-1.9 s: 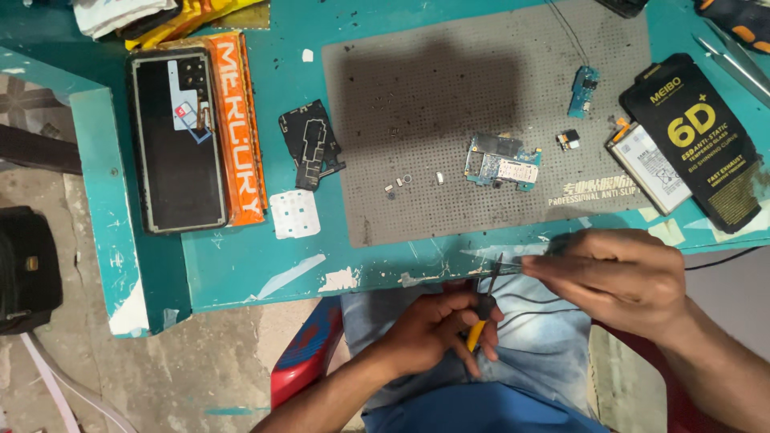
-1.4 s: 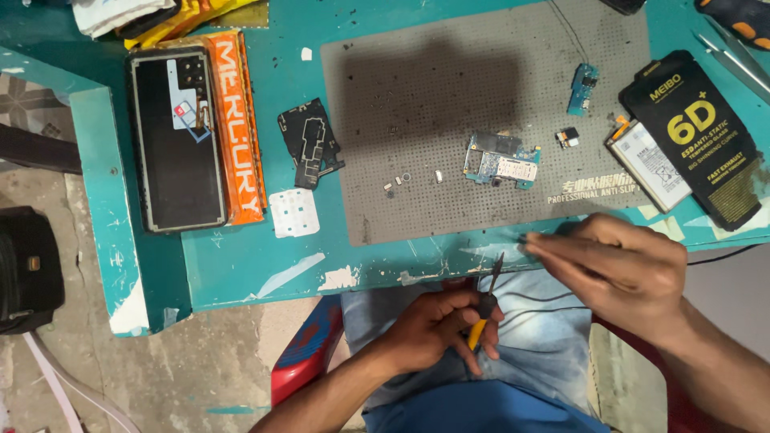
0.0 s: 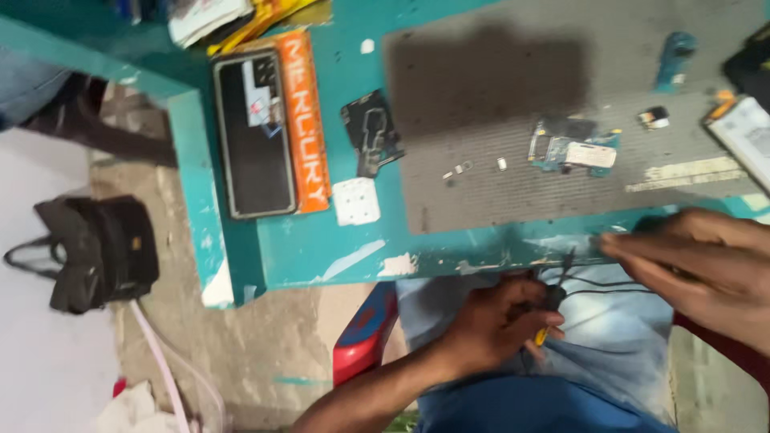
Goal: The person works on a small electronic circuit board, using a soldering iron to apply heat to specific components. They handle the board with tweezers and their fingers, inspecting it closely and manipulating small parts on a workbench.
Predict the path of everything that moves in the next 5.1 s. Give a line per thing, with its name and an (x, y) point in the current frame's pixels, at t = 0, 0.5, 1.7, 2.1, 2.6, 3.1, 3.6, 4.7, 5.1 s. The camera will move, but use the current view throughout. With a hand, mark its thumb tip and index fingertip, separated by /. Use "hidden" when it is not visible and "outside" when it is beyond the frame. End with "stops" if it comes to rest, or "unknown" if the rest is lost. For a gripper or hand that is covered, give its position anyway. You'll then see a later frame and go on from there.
yellow-handled soldering iron: (550, 307) (506, 308) (498, 304) (500, 306) (499, 305) (499, 305) (492, 304) (512, 323) (593, 331)
small thin metal blade: (593, 244) (545, 244) (533, 276) (543, 251) (537, 259) (538, 258) hidden hidden hidden
left hand: (538, 324)/(533, 308) (508, 321)/(500, 305) (511, 325)/(485, 301) (513, 328)/(482, 303) (514, 331)/(482, 303) (511, 328)/(493, 315) (504, 325)/(495, 305) (527, 355)/(509, 339) (570, 345)/(556, 332)
right hand: (608, 268)/(579, 239) (565, 259)/(563, 244) (558, 274)/(561, 261) (566, 266)/(565, 252) (567, 274)/(564, 257) (564, 273)/(562, 257) outside outside (607, 334)/(573, 332)

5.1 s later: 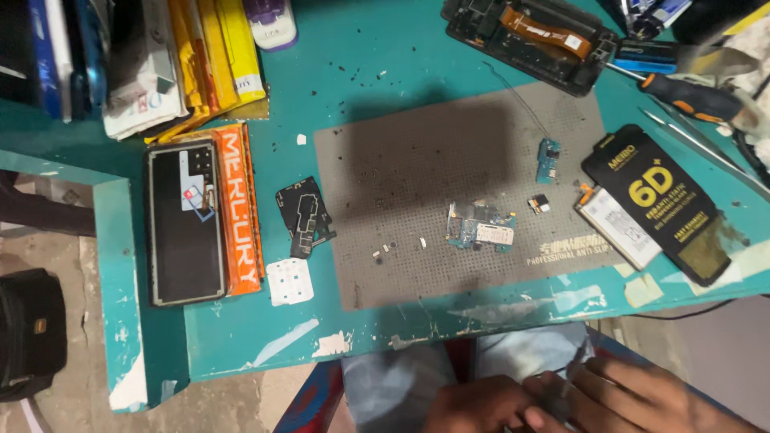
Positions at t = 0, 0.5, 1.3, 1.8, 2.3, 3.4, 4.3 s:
yellow-handled soldering iron: (565, 391) (672, 335) (623, 316) (614, 299) (613, 292) (622, 302) (625, 299)
phone main circuit board: (480, 229) (488, 206) (500, 225) (505, 222) (498, 221) (495, 228) (495, 228)
left hand: (542, 408)/(530, 394) (459, 238)/(476, 194) (490, 247)/(482, 204) (495, 252)/(483, 206) (489, 250)/(481, 208) outside unknown
right hand: (583, 392)/(548, 393) (660, 329)/(662, 300) (615, 335)/(621, 301) (601, 307)/(626, 282) (593, 294)/(624, 270) (603, 302)/(625, 285) (605, 298)/(630, 280)

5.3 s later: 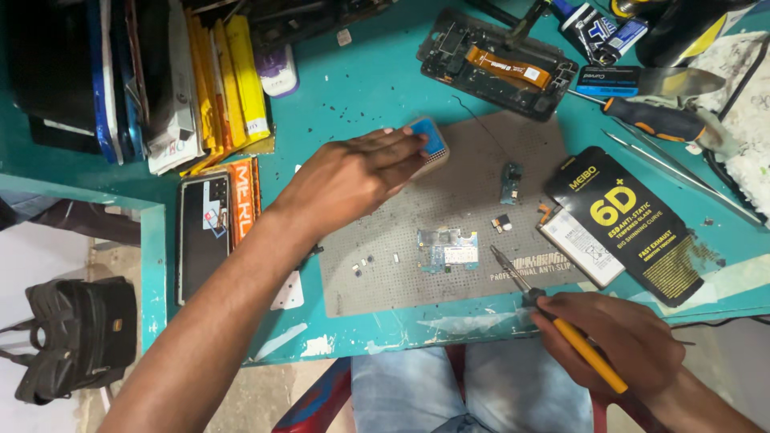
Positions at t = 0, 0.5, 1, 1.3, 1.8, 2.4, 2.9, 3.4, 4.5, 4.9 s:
yellow-handled soldering iron: (559, 322) (559, 326) (555, 325) (554, 324) (554, 323) (557, 330) (565, 333) (571, 336) (573, 332) (579, 332)
small plastic flux box with blue-labelled lid: (426, 144) (428, 145) (433, 134) (434, 127) (429, 115) (413, 140) (422, 140) stops
small thin metal blade: outside outside outside outside outside outside outside hidden (389, 138) (389, 142)
left hand: (393, 180)/(417, 155) (400, 180)/(416, 164) (412, 157)/(422, 153) (394, 149)/(419, 135) (411, 146)/(413, 139) (364, 110)/(380, 87) (440, 121)/(456, 94) outside (381, 144)/(381, 128) (383, 150)/(381, 140)
right hand: (536, 319)/(557, 299) (537, 318)/(553, 300) (532, 315)/(548, 296) (535, 317)/(549, 299) (535, 318)/(549, 300) (535, 326)/(550, 306) (547, 322)/(557, 310) (550, 327)/(561, 316) (553, 334)/(564, 312) (562, 337)/(574, 312)

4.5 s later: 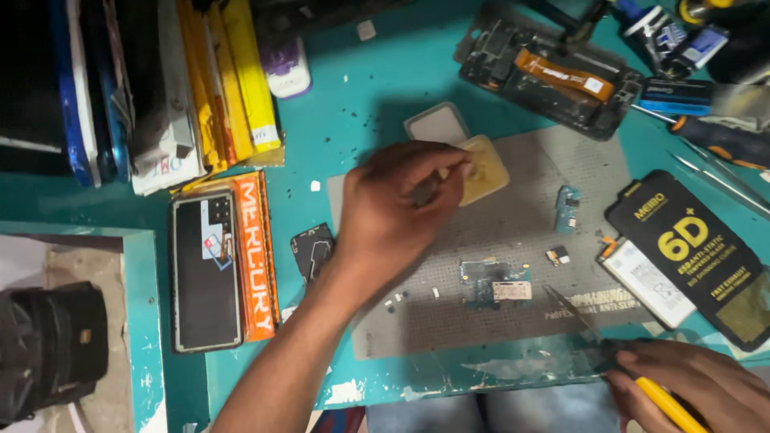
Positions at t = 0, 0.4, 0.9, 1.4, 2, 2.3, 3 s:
yellow-handled soldering iron: (638, 379) (642, 378) (640, 379) (639, 378) (654, 372) (685, 397) outside
small thin metal blade: (464, 170) (463, 174) (466, 177) (468, 186) (499, 222) (525, 260) hidden
left hand: (455, 176)/(457, 159) (456, 183)/(455, 172) (456, 186)/(459, 172) (459, 185)/(457, 172) (488, 222)/(490, 208) (517, 261)/(519, 249) (529, 259)/(522, 270)
right hand: (612, 379)/(627, 357) (619, 380)/(637, 356) (615, 379)/(633, 356) (617, 381)/(633, 353) (629, 377)/(647, 348) (661, 397)/(679, 374) outside/(741, 414)

